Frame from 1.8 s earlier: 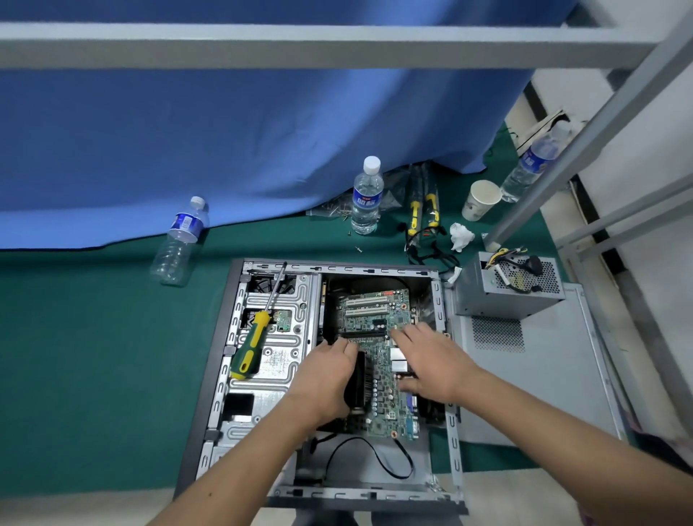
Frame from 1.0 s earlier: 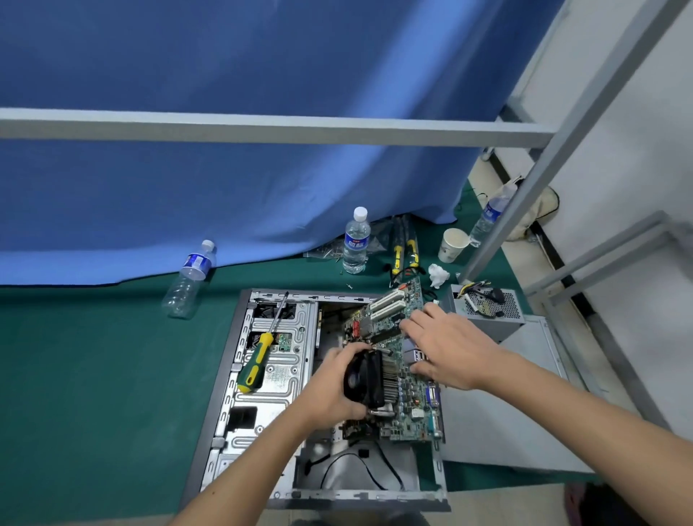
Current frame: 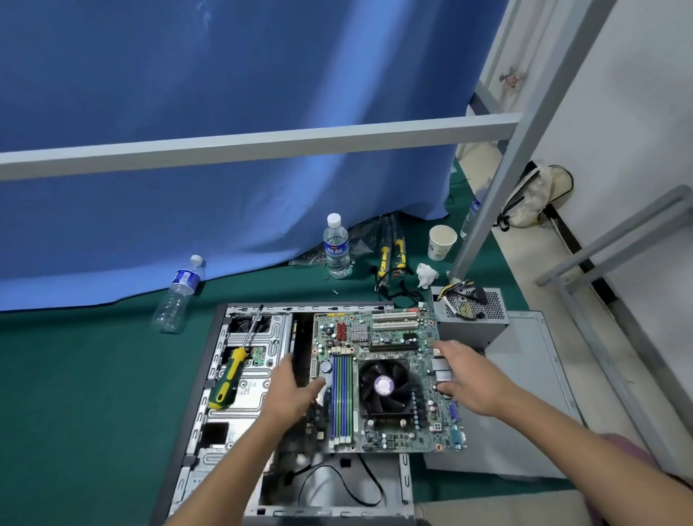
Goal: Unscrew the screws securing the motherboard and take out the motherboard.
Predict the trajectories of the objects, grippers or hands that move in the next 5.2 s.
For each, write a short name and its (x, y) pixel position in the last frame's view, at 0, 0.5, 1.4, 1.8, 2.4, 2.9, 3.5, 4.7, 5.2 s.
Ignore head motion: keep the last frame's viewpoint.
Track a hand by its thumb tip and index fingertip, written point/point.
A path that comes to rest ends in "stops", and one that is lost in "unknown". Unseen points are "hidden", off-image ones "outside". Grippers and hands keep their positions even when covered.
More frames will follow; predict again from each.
green motherboard with CPU cooler: (387, 382) (367, 379) (378, 374) (405, 383) (491, 412) (547, 418) (539, 410) (501, 403) (504, 401)
left hand: (326, 378)/(294, 351) (317, 380)/(312, 376) (338, 357)/(335, 367) (355, 349)/(354, 351) (413, 372)/(408, 369) (467, 390)/(465, 396) (471, 439)/(458, 410) (457, 447)/(449, 431) (451, 434)/(440, 404)
right hand: (433, 382)/(430, 334) (377, 429)/(373, 339) (397, 415)/(377, 347) (426, 394)/(407, 336) (503, 389)/(468, 357) (562, 417)/(514, 367) (554, 448)/(528, 393) (509, 449)/(487, 392) (503, 437)/(482, 381)

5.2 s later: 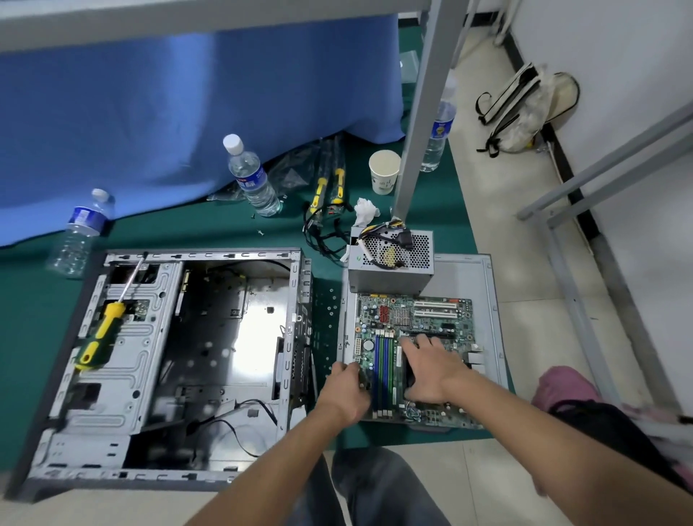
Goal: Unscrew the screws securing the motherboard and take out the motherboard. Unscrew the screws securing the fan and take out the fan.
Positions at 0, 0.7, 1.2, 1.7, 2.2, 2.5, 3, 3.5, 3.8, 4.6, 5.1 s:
green motherboard with CPU cooler: (416, 358) (380, 342) stops
green and yellow screwdriver: (106, 326) (106, 326) (110, 324) (126, 289) (144, 311) (139, 306) (84, 301) hidden hidden (82, 294) (68, 298)
left hand: (357, 390)/(354, 357) (139, 346)/(131, 312) (113, 326)/(113, 322) (120, 313)/(119, 292) (96, 343)/(120, 307) stops
right hand: (409, 394)/(401, 334) (271, 341)/(280, 294) (191, 323)/(205, 303) (138, 311)/(123, 289) (137, 309)/(151, 301) (131, 306)/(145, 300) (94, 292)/(92, 290) (43, 278)/(40, 280) (56, 281)/(46, 287) (77, 265)/(74, 263) (51, 266)/(59, 262)

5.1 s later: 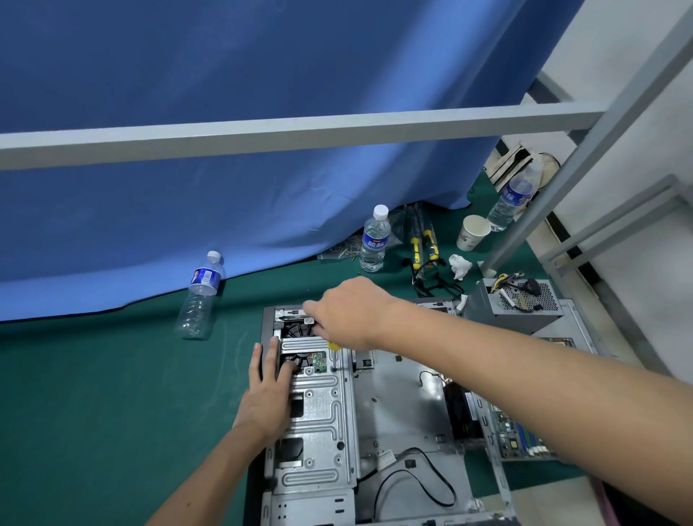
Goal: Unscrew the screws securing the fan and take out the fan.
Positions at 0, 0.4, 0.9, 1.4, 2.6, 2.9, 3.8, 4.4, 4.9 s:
left hand: (276, 396)/(291, 358) (276, 397)/(291, 358) (276, 397)/(291, 358) (275, 397)/(291, 359) (277, 396)/(292, 359) (279, 396)/(292, 359) (276, 397)/(292, 360) (286, 398)/(292, 361) (306, 394)/(298, 371)
right hand: (324, 317)/(318, 315) (320, 321)/(326, 308) (322, 321)/(323, 310) (330, 322)/(317, 313) (332, 334)/(323, 315) (337, 327)/(313, 323) (329, 329)/(322, 318) (328, 341)/(323, 322) (318, 330)/(330, 309)

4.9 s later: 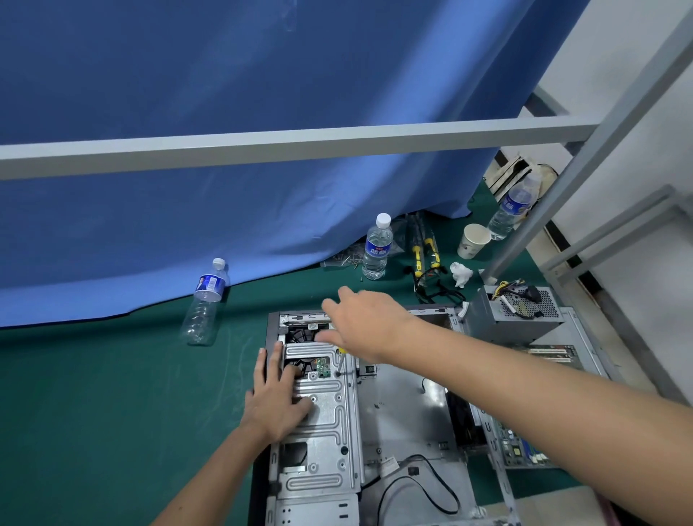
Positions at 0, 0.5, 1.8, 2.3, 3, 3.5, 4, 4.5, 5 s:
green and yellow screwdriver: (341, 350) (341, 347) (345, 346) (360, 323) (410, 351) (399, 363) (517, 382) (484, 412) (486, 405)
small metal screw: hidden hidden hidden hidden (355, 367) (380, 377) hidden hidden hidden
left hand: (310, 399)/(301, 376) (339, 374)/(335, 370) (345, 372)/(337, 372) (344, 367)/(338, 372) (354, 368)/(355, 374) (385, 385)/(389, 391) (357, 412)/(342, 349) (363, 405)/(343, 356) (361, 405)/(341, 357)
right hand: (323, 333)/(335, 314) (332, 322)/(332, 313) (335, 325)/(335, 313) (352, 304)/(353, 294) (382, 372)/(386, 364) (386, 375)/(388, 382) (503, 390)/(502, 395) (477, 421)/(481, 428) (471, 411)/(480, 419)

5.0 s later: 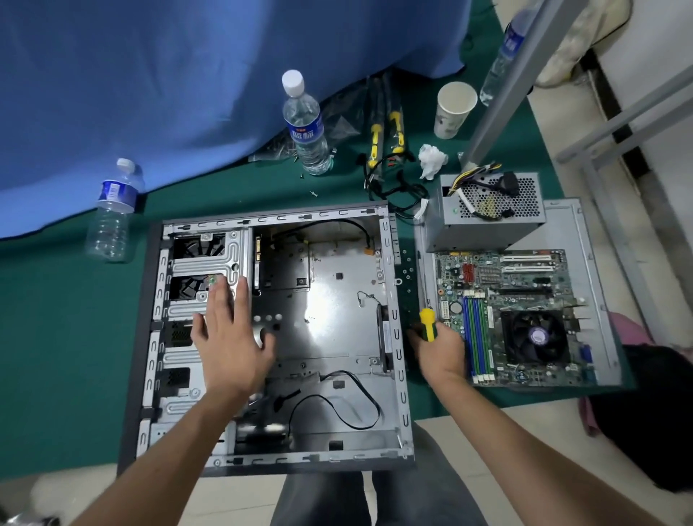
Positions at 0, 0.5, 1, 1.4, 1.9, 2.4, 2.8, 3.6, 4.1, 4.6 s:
green and yellow screwdriver: (429, 323) (426, 318) (439, 314) (397, 256) (253, 245) (216, 227) (205, 222) (127, 205) (125, 204) (130, 196)
left hand: (267, 329)/(236, 278) (270, 329)/(237, 278) (270, 330)/(237, 278) (274, 333)/(233, 274) (216, 306)/(198, 261) (206, 306)/(187, 242) stops
right hand: (412, 329)/(418, 339) (409, 329)/(414, 333) (426, 322)/(425, 319) (395, 275)/(401, 245) (248, 241)/(250, 233) (209, 222)/(217, 217) (197, 217)/(210, 215) (125, 183)/(119, 179) (114, 186)/(104, 190) (124, 180)/(111, 180)

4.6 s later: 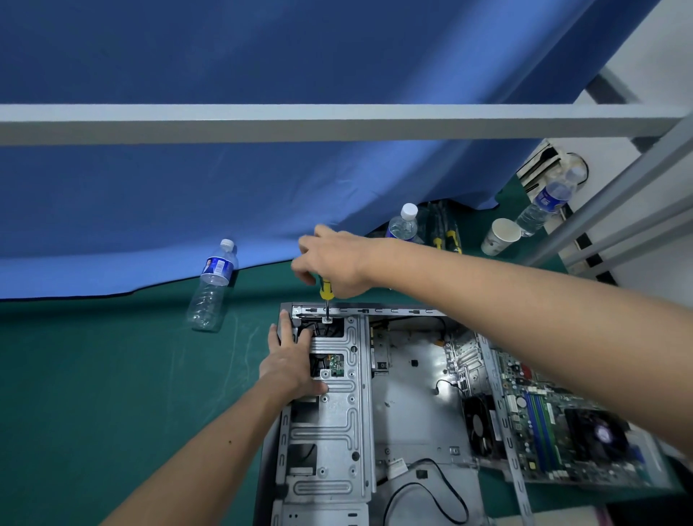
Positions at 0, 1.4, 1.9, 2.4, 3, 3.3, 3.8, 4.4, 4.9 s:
right hand: (330, 278)/(310, 275) (317, 278)/(325, 264) (320, 271)/(327, 265) (326, 272)/(315, 271) (319, 289)/(313, 265) (327, 273)/(310, 265) (321, 286)/(300, 269) (316, 274)/(325, 254) (330, 270)/(324, 258)

